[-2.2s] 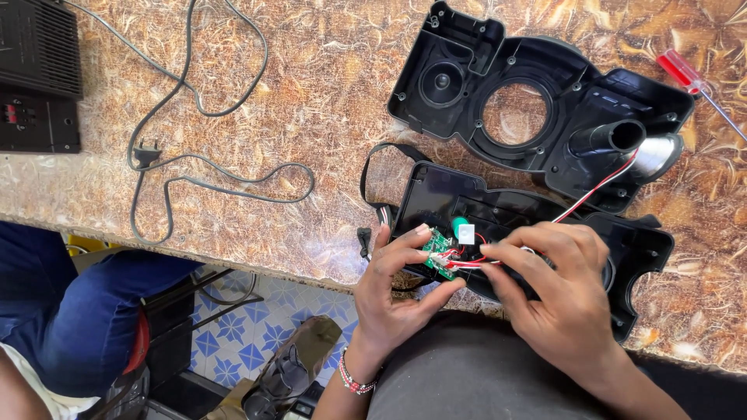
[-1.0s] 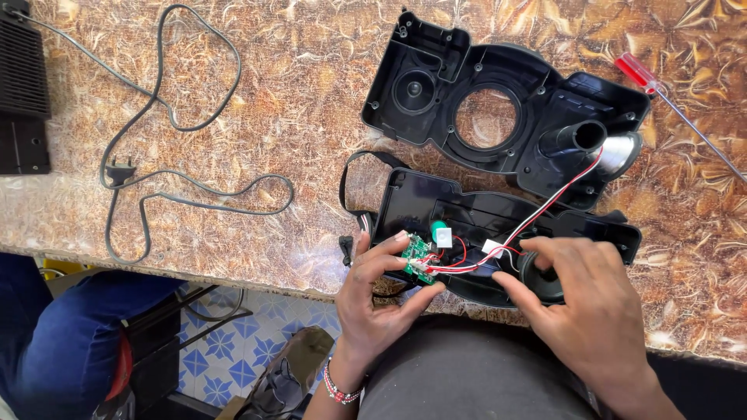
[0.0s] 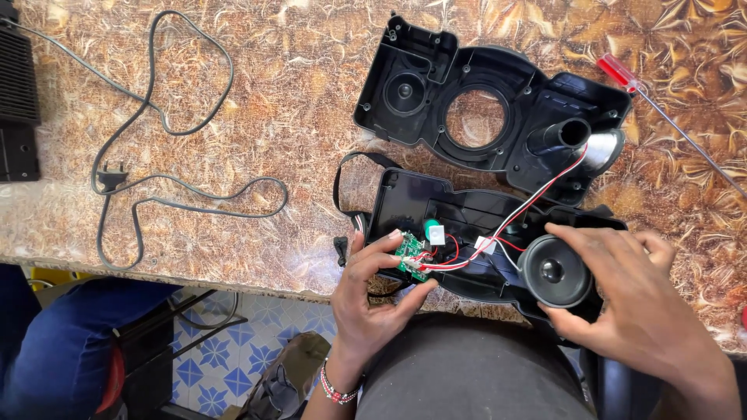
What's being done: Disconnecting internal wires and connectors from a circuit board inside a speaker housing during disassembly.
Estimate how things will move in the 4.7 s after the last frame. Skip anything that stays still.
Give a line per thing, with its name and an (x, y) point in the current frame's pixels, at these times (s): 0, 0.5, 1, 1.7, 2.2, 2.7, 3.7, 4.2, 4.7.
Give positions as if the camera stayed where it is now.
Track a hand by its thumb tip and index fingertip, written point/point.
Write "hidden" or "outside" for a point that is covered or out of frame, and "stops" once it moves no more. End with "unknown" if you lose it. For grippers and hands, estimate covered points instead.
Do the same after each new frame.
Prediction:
round speaker driver: (556, 272) (505, 226) (490, 210) (487, 184) (482, 197) (482, 190) (508, 219) (505, 219) (562, 294)
right hand: (549, 310)/(550, 232) (502, 263)/(496, 179) (493, 244)/(453, 195) (489, 197)/(476, 162) (476, 242)/(470, 178) (490, 218)/(474, 180) (503, 231)/(484, 181) (524, 258)/(510, 214) (575, 327)/(543, 253)

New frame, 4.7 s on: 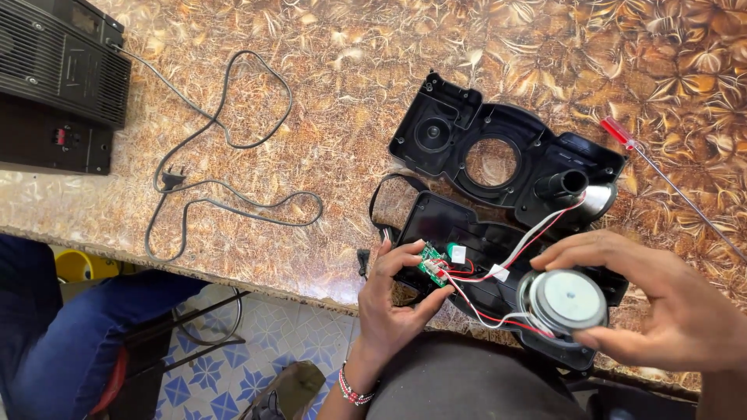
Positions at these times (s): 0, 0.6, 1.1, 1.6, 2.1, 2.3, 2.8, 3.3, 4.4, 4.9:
round speaker driver: (564, 304) (492, 182) (468, 192) stops
long red and white wire pair with white plug: (532, 234) (532, 234) (532, 234) (532, 234) (528, 225) (523, 222) (516, 227) (515, 231) (528, 232) (528, 232)
left hand: (451, 290)/(416, 262) (452, 291)/(419, 263) (450, 289)/(416, 261) (447, 285)/(414, 256) (449, 282)/(415, 253) (449, 282)/(415, 253) (448, 279)/(415, 251) (440, 275)/(413, 255) (445, 279)/(413, 251) (446, 280)/(414, 251)
right hand: (574, 331)/(548, 267) (498, 202)/(494, 154) (481, 218)/(465, 166) (501, 289)/(497, 249) (476, 285)/(475, 273) (461, 278)/(457, 269) (455, 273)/(451, 267) (465, 265)/(462, 270) (543, 293)/(545, 274) (460, 273)/(464, 258)

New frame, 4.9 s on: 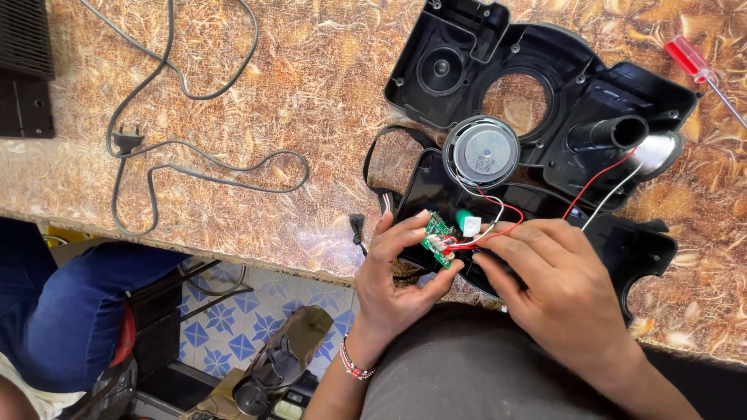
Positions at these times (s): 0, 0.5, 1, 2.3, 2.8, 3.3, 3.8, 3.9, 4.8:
short red and black wire with red plug: (466, 247) (461, 247) (458, 249) (455, 251) stops
right hand: (476, 258)/(481, 241) (467, 252)/(461, 242) (463, 245)/(462, 250) (464, 253)/(457, 252) (456, 248)/(457, 252) (456, 252)/(458, 252) (459, 253)/(458, 252) (457, 253)/(458, 253) (459, 255)/(457, 247)

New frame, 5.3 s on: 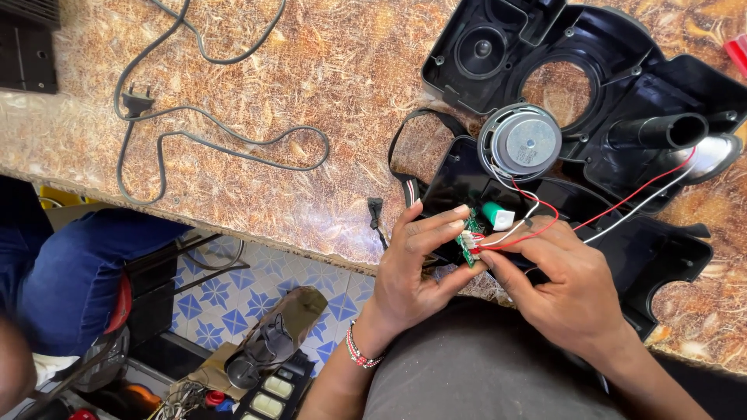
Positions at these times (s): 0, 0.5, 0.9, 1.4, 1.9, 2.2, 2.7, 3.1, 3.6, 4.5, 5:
short red and black wire with red plug: (479, 250) (475, 250) (473, 254) (476, 252) (476, 252) (478, 253) (480, 254) (482, 258) (501, 267) (504, 259) (504, 259)
left hand: (482, 267)/(459, 231) (466, 256)/(466, 198) (459, 255)/(466, 202) (464, 253)/(465, 205) (461, 254)/(474, 215) (461, 254)/(474, 214) (462, 254)/(472, 213) (459, 254)/(463, 207) (470, 268)/(467, 204) (462, 255)/(471, 232) (480, 265)/(481, 223)
right hand: (488, 257)/(486, 244) (483, 260)/(482, 248) (476, 259)/(476, 254) (478, 265)/(480, 258) (478, 261)/(481, 260) (477, 261)/(479, 261) (480, 260)/(482, 261) (483, 267)/(485, 264) (494, 273)/(499, 260) (508, 266)/(514, 245) (511, 254)/(510, 248)

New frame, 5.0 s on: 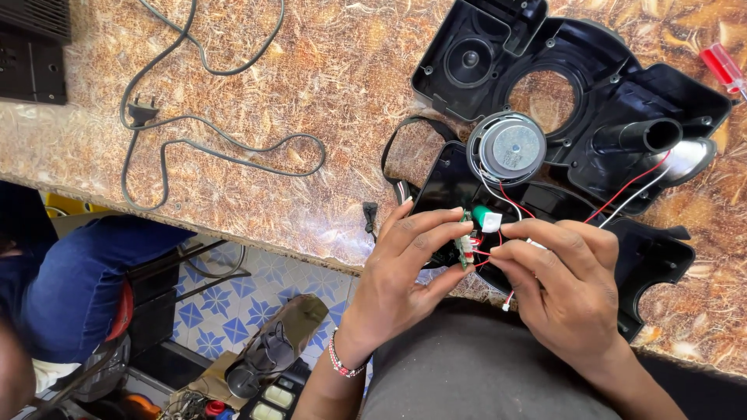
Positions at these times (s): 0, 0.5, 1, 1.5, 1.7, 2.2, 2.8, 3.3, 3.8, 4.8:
small green circuit board: (466, 239) (460, 244) (454, 247) (453, 244) (455, 247) (445, 236) (447, 240) (444, 240) (453, 244) (450, 246)
left hand: (469, 267)/(468, 226) (479, 269)/(464, 217) (474, 268)/(459, 227) (474, 270)/(454, 216) (472, 268)/(459, 221) (463, 266)/(442, 208) (463, 271)/(445, 213) (457, 269)/(452, 218) (469, 273)/(457, 214) (461, 280)/(453, 226)
right hand: (498, 256)/(497, 250) (477, 253)/(470, 244) (508, 238)/(503, 240) (538, 234)/(535, 218) (516, 244)/(519, 229) (495, 253)/(496, 240) (472, 240)/(471, 236) (481, 228)/(492, 238) (491, 230)/(501, 236) (468, 255)/(470, 238)

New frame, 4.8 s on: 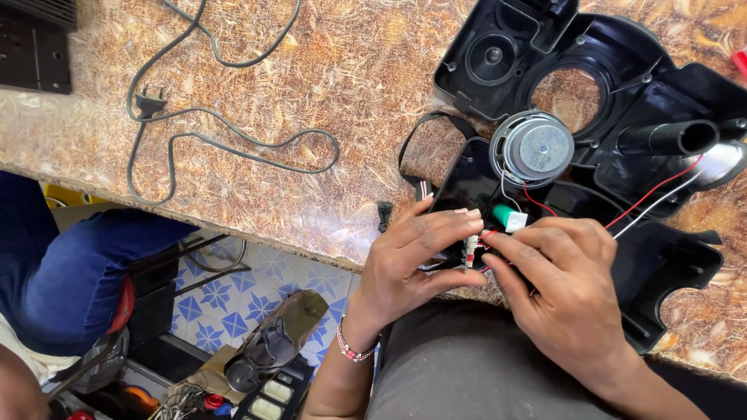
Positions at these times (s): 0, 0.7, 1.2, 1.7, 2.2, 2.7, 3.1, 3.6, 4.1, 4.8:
left hand: (482, 281)/(476, 225) (474, 271)/(470, 221) (469, 264)/(466, 220) (470, 265)/(465, 222) (468, 265)/(465, 223) (468, 266)/(466, 223) (468, 267)/(465, 223) (467, 267)/(464, 223) (474, 272)/(468, 223) (486, 286)/(477, 230)
right hand: (489, 255)/(490, 237) (481, 249)/(479, 241) (480, 270)/(474, 258) (480, 274)/(471, 263) (480, 277)/(470, 265) (491, 274)/(465, 267) (489, 271)/(467, 263) (489, 271)/(465, 263) (493, 270)/(470, 259) (482, 272)/(464, 255)

